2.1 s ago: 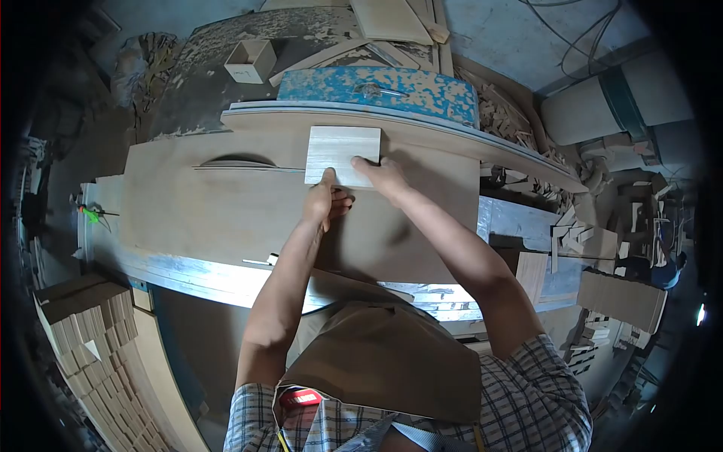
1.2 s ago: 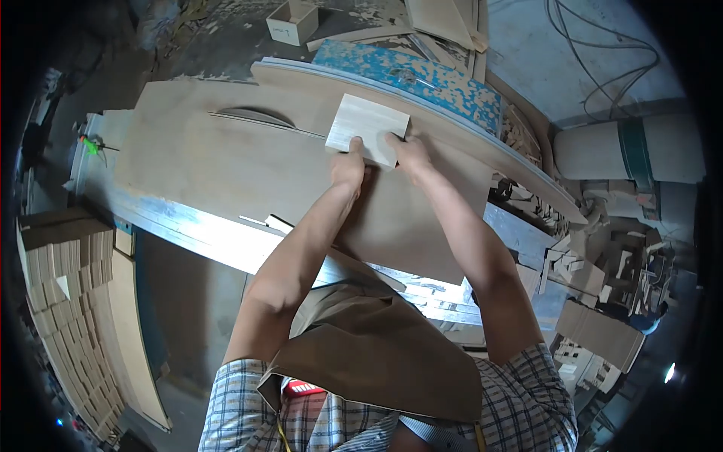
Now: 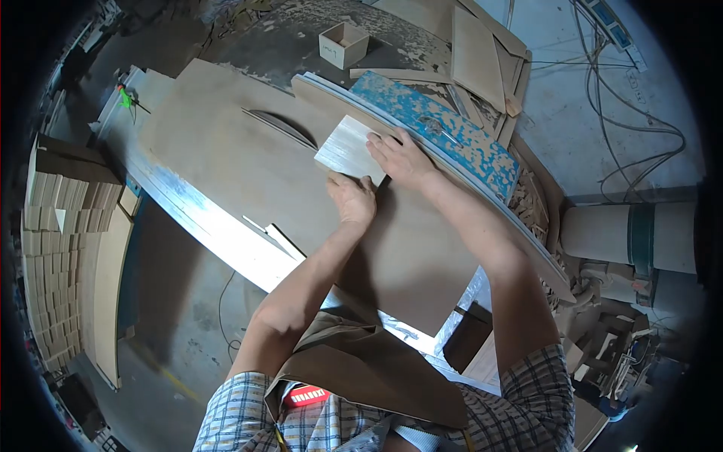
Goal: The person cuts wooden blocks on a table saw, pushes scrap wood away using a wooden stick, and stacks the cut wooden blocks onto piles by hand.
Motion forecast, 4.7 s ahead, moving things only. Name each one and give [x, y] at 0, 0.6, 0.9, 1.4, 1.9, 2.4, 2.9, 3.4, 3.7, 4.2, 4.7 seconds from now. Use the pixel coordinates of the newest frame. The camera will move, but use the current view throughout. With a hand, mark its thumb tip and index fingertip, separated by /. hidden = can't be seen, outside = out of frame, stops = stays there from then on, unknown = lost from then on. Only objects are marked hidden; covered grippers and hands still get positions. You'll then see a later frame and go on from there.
stack of pale wooden boards: [351, 150] [328, 140] [312, 131] [296, 122] [277, 112] [221, 78] [156, 150] [169, 175] [122, 228] [40, 242] [48, 216]
left hand: [363, 178]/[337, 167] [339, 167]/[311, 156] [323, 156]/[295, 147] [304, 146]/[279, 140] [240, 185]/[236, 180] [197, 208]/[197, 204] [163, 173]/[169, 179] [164, 181]/[172, 189] [124, 238]/[133, 231] [43, 242]/[49, 235] [49, 214]/[58, 209]
right hand: [386, 159]/[371, 142] [366, 142]/[347, 127] [350, 133]/[330, 117] [331, 122]/[313, 109] [310, 111]/[293, 99] [242, 75]/[235, 73] [177, 142]/[171, 140] [174, 169]/[186, 171] [143, 208]/[151, 213] [193, 249]/[196, 246] [233, 264]/[240, 267]

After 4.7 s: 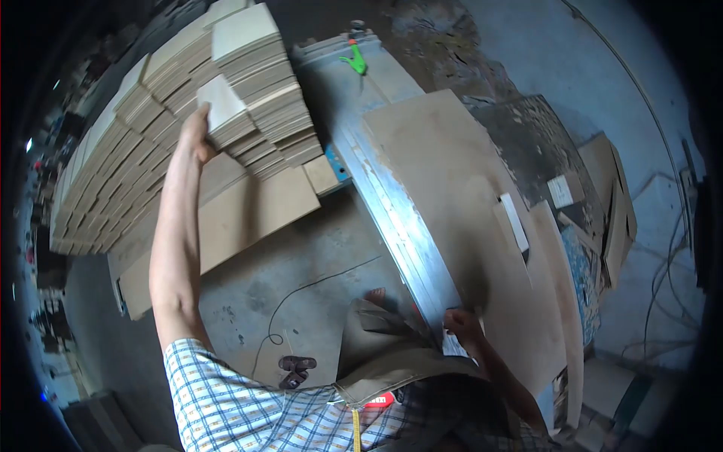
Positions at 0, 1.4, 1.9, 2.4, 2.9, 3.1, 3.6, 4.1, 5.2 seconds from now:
stack of pale wooden boards: hidden [525, 441] [525, 441] [525, 441] [525, 441] [525, 441] [525, 442] [525, 445] [551, 369]
long wooden push stick: hidden [469, 268] [514, 387] [507, 386] [472, 368] [473, 371] hidden hidden [472, 358]
bundle of narrow wood offcuts: [512, 223] [512, 223] [561, 347] [569, 385] hidden hidden hidden hidden hidden
left hand: [207, 102]/[222, 107] [363, 282]/[365, 280] [389, 296]/[391, 294] [416, 319]/[419, 318] [445, 351]/[449, 346] [472, 370]/[473, 365] [520, 437]/[511, 423] [521, 442]/[514, 434] [530, 367]/[542, 335]
right hand: [443, 324]/[446, 328] [479, 263]/[478, 263] [528, 382]/[523, 379] [529, 379]/[527, 377] [478, 379]/[489, 372] [480, 383]/[494, 376] [526, 442]/[520, 443] [528, 447]/[519, 449] [543, 379]/[563, 363]

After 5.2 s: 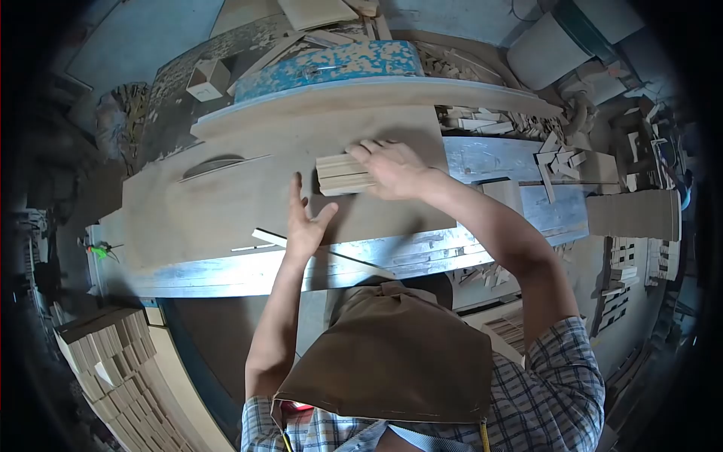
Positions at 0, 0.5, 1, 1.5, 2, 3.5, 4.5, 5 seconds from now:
stack of pale wooden boards: [348, 173] [360, 171] [358, 175] [357, 174] [347, 181] [301, 128] [302, 128] [292, 131]
left hand: [334, 204]/[295, 176] [348, 195]/[320, 167] [346, 196]/[319, 170] [347, 195]/[325, 170] [320, 180]/[317, 174] [295, 141]/[307, 161] [293, 139]/[301, 160] [290, 152]/[281, 162]
right hand: [370, 184]/[355, 146] [395, 190]/[411, 143] [382, 192]/[400, 155] [380, 189]/[396, 156] [371, 171]/[378, 147] [323, 131]/[334, 146] [325, 141]/[336, 140] [318, 131]/[330, 137]

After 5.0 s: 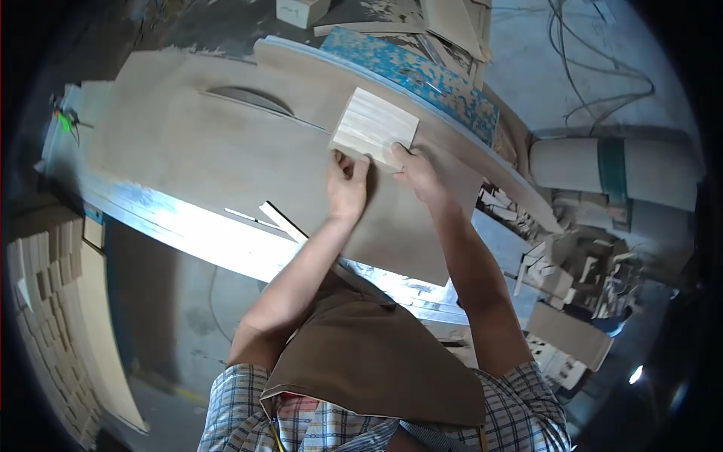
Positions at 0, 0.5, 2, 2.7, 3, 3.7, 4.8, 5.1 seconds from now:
stack of pale wooden boards: [375, 129] [376, 129] [290, 96] [257, 88] [234, 84] [129, 92] [96, 279] hidden
left hand: [368, 155]/[341, 150] [383, 152]/[340, 145] [306, 122]/[271, 118] [255, 118]/[236, 115] [195, 170]/[186, 164] [139, 197]/[137, 194] [104, 294]/[114, 283] [53, 364]/[54, 353]
right hand: [395, 145]/[393, 152] [411, 154]/[408, 151] [326, 92]/[304, 79] [294, 81]/[271, 71] [272, 72]/[249, 64] [152, 77]/[141, 80] [109, 265]/[118, 261] [153, 277]/[151, 265]

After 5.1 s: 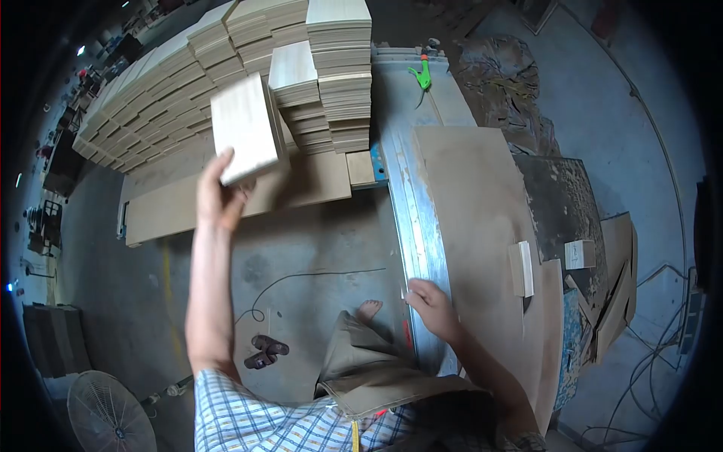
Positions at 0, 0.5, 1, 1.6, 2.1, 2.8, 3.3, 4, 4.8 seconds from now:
stack of pale wooden boards: [246, 128] [277, 58] [282, 53] [282, 53] [282, 53] hidden hidden hidden hidden
stack of pale wooden boards: outside outside outside outside outside outside outside outside [482, 439]
long wooden push stick: hidden hidden [462, 361] [453, 373] [464, 290] [462, 430] [443, 371] [447, 356] [447, 356]
left hand: [226, 148]/[237, 146] [259, 53]/[264, 65] [262, 49]/[253, 74] [369, 305]/[372, 301] [377, 292]/[379, 292] [398, 312]/[400, 313] [431, 367]/[433, 364] outside [479, 440]/[478, 433]
right hand: [408, 297]/[408, 283] [432, 334]/[433, 335] [454, 373]/[470, 363] [456, 390]/[462, 385] [480, 290]/[478, 289] [478, 430]/[475, 428] [450, 390]/[461, 385] outside outside

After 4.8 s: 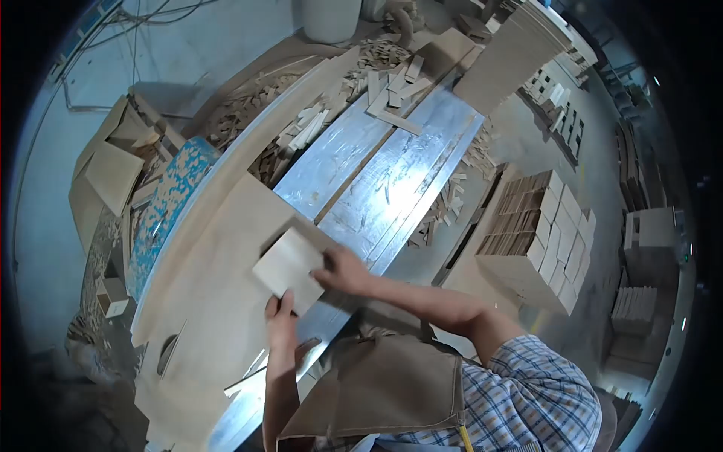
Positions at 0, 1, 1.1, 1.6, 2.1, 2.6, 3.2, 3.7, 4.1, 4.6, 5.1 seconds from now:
stack of pale wooden boards: [291, 269] [279, 295] [279, 295] [279, 295] [279, 295] [279, 295] [279, 295] [279, 295] [283, 293] [298, 338] [298, 338]
tall stack of plywood sheets: [508, 59] [508, 59] [508, 59] [508, 59] [507, 66] [507, 70] [456, 109] [417, 135] stops
left hand: [288, 292]/[288, 286] [287, 287]/[275, 285] [332, 209]/[332, 214] [474, 99]/[463, 105] [479, 94]/[473, 97] [452, 125]/[441, 126] [387, 195]/[380, 184] [364, 215]/[362, 210] [269, 294]/[247, 277] [277, 274]/[266, 257] [484, 116]/[437, 141]
right hand: [315, 273]/[323, 257] [422, 180]/[415, 183] [473, 143]/[466, 149] [501, 80]/[492, 80] [498, 83]/[491, 85] [484, 112]/[479, 111] [448, 167]/[442, 160] [413, 184]/[406, 169] [356, 296]/[352, 299] [583, 118]/[597, 96] [531, 73]/[537, 85]

